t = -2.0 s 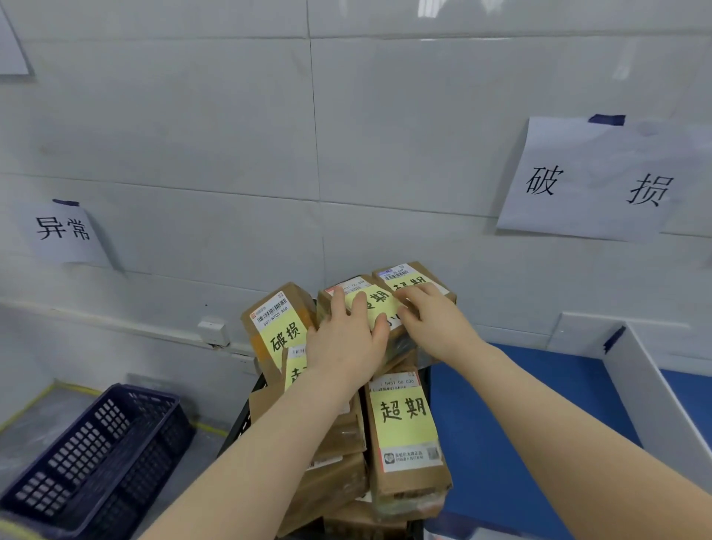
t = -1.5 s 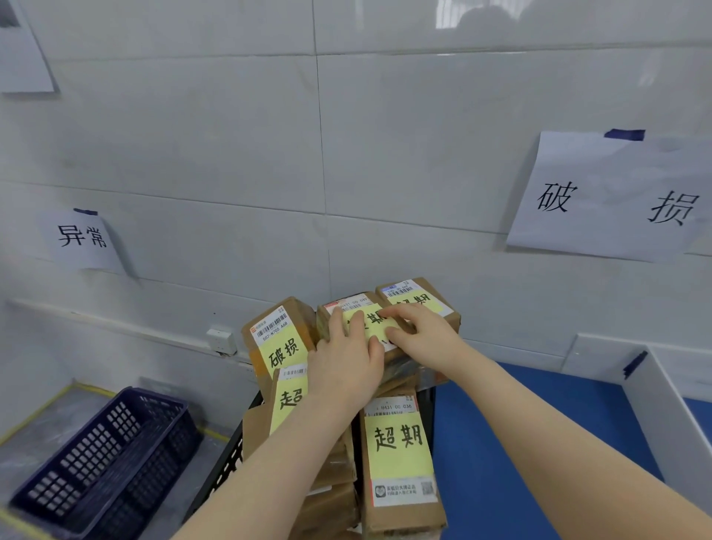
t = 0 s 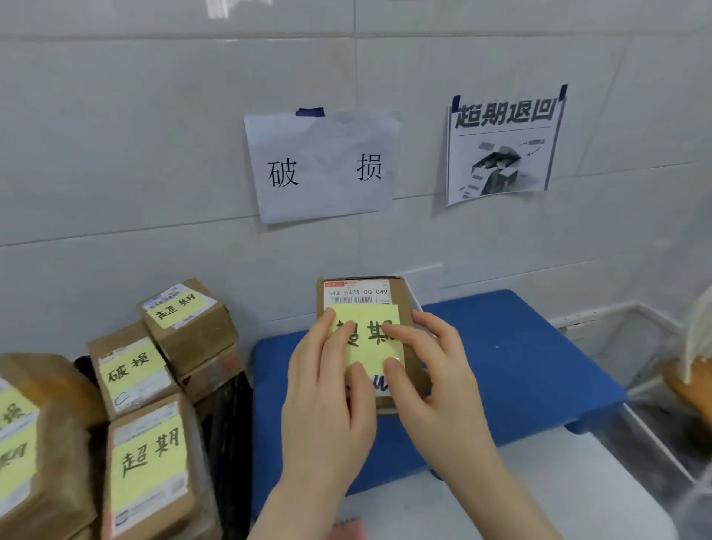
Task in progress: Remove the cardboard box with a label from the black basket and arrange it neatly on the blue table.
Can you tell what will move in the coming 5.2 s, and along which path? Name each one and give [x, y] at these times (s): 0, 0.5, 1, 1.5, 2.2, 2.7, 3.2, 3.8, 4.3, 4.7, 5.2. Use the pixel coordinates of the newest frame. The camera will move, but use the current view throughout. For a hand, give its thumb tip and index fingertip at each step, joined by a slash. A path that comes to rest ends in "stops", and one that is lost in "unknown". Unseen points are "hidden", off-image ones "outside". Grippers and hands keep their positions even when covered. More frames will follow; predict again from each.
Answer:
cardboard box with yellow 超期 note and black scribble: [365, 341] [511, 315] [522, 284] [517, 330] [460, 323] [437, 306] stops
left hand: [358, 363]/[351, 323] [518, 337]/[498, 299] [528, 297]/[510, 270] [535, 329]/[509, 315] [461, 321]/[452, 308] [440, 300]/[431, 291] [436, 271]/[426, 256] [365, 439]/[353, 417] outside/[216, 528] [21, 539]/[15, 494] outside
right hand: [387, 358]/[380, 329] [544, 333]/[537, 302] [544, 296]/[540, 272] [534, 331]/[527, 315] [478, 324]/[465, 309] [452, 304]/[442, 289] [467, 286]/[460, 277] [402, 370]/[380, 362] [277, 475]/[250, 467] [165, 453]/[126, 439] outside

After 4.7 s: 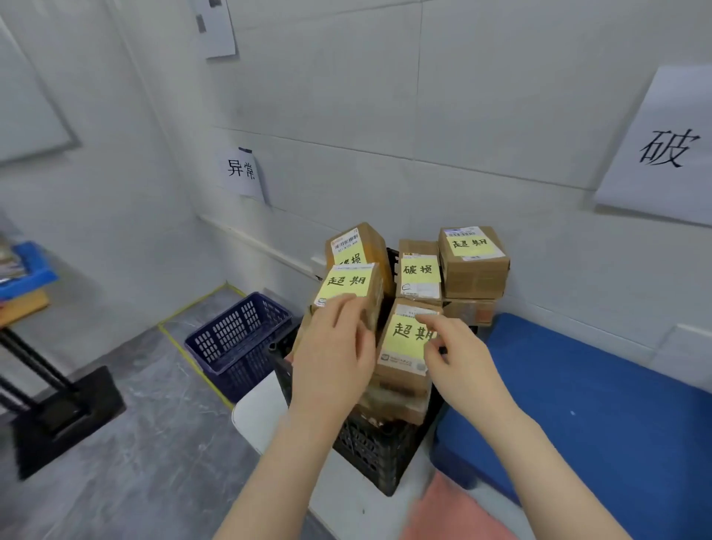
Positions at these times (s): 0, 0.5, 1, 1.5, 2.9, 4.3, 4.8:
small cardboard box with yellow 超期 note: [347, 292] [348, 295] [375, 267] [666, 401] outside outside outside
left hand: [361, 322]/[365, 298] [338, 290]/[339, 266] [361, 275]/[365, 236] [669, 432]/[667, 352] outside outside outside/[705, 416]
right hand: [429, 338]/[413, 311] [346, 291]/[353, 267] [383, 280]/[382, 247] [695, 446]/[711, 385] outside outside outside

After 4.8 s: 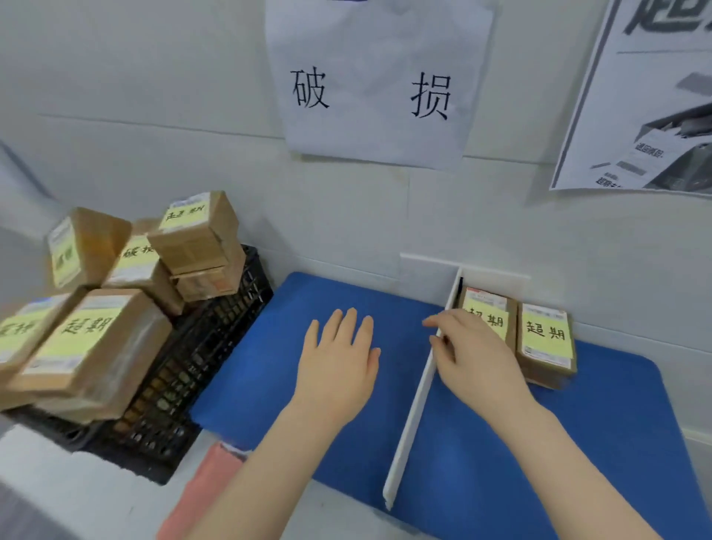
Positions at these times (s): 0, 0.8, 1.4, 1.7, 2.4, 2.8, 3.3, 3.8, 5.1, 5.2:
long taped cardboard box with yellow 超期 note: [95, 347] [95, 347] [92, 341] [99, 341] [287, 481] outside outside [622, 475] [606, 359] [605, 359]
left hand: [370, 352]/[358, 338] [52, 370]/[79, 363] [32, 346]/[72, 316] [45, 350]/[70, 315] [200, 528]/[249, 446] outside outside/[623, 509] [633, 493]/[627, 446] [570, 331]/[561, 296] [515, 336]/[501, 300]
right hand: [436, 339]/[424, 323] [93, 359]/[90, 336] [75, 342]/[89, 313] [83, 348]/[89, 318] outside/[270, 481] outside outside [653, 502]/[650, 456] [620, 343]/[608, 312] [563, 337]/[553, 308]

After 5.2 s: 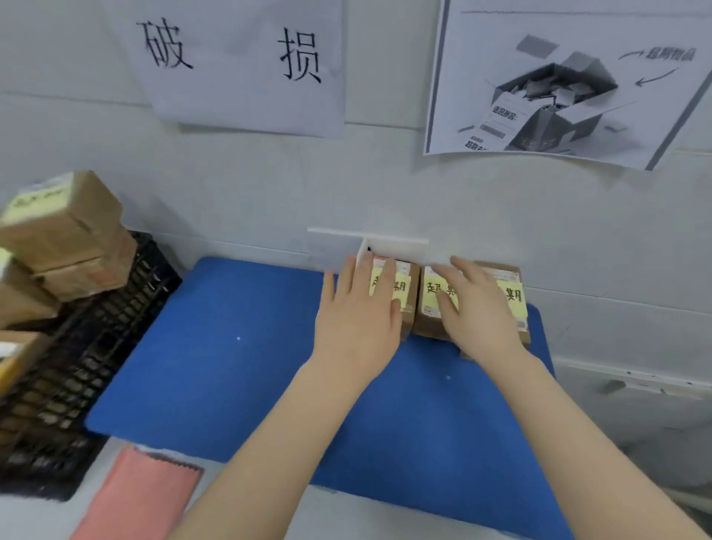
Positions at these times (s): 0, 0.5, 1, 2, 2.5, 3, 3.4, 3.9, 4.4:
wide cardboard box with yellow 破损 note and blue-marked label: outside outside outside outside outside [212, 366] [254, 363] [308, 301] [319, 282]
left hand: [390, 299]/[383, 266] [24, 425]/[38, 390] outside outside outside [150, 382]/[179, 344] [220, 365]/[235, 338] [296, 300]/[302, 281] [315, 283]/[321, 265]
right hand: [444, 295]/[436, 269] [98, 406]/[95, 374] outside outside outside [201, 381]/[199, 353] [252, 367]/[257, 343] [312, 298]/[319, 274] [317, 287]/[324, 250]

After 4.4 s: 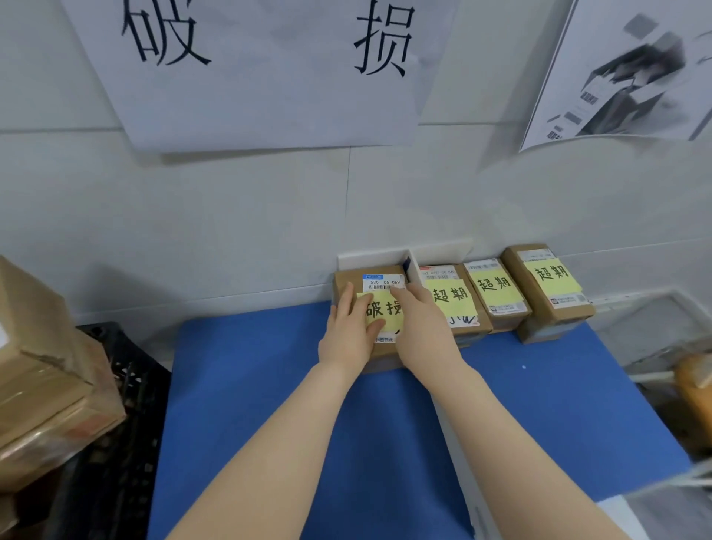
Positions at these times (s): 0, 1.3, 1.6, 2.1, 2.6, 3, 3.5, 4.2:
wide cardboard box with yellow 超期 note and blue-marked label: [33, 345] outside outside [226, 435] outside outside [698, 513] [544, 458]
left hand: [379, 317]/[369, 294] outside outside outside/[144, 460] outside outside outside [593, 514]/[561, 471]
right hand: [407, 326]/[394, 280] outside outside outside/[191, 534] outside outside outside [601, 502]/[573, 467]

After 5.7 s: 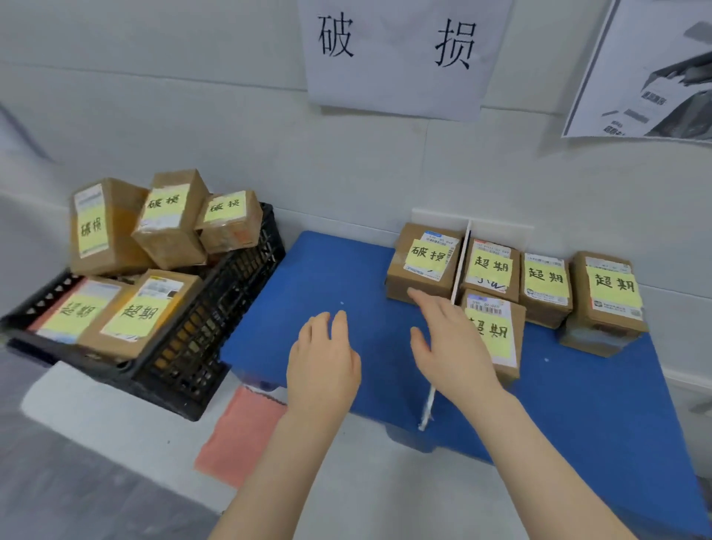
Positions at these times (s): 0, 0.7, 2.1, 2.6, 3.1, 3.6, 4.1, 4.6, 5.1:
small cardboard box with yellow 破损 note: [229, 219] [229, 219] [229, 207] [233, 214] [274, 225] [330, 286] [346, 269] [370, 245] [354, 230]
left hand: [345, 355]/[339, 318] [179, 355]/[178, 324] [205, 228]/[211, 213] [222, 211]/[227, 192] [254, 230]/[273, 217] [317, 294]/[330, 278] [332, 279]/[341, 265] [362, 249]/[371, 240] [303, 203]/[310, 183]
right hand: [416, 327]/[410, 288] [220, 313]/[213, 287] [235, 207]/[233, 198] [239, 214]/[238, 198] [274, 236]/[284, 208] [337, 296]/[345, 274] [353, 285]/[355, 263] [376, 261]/[378, 249] [345, 265]/[340, 240]

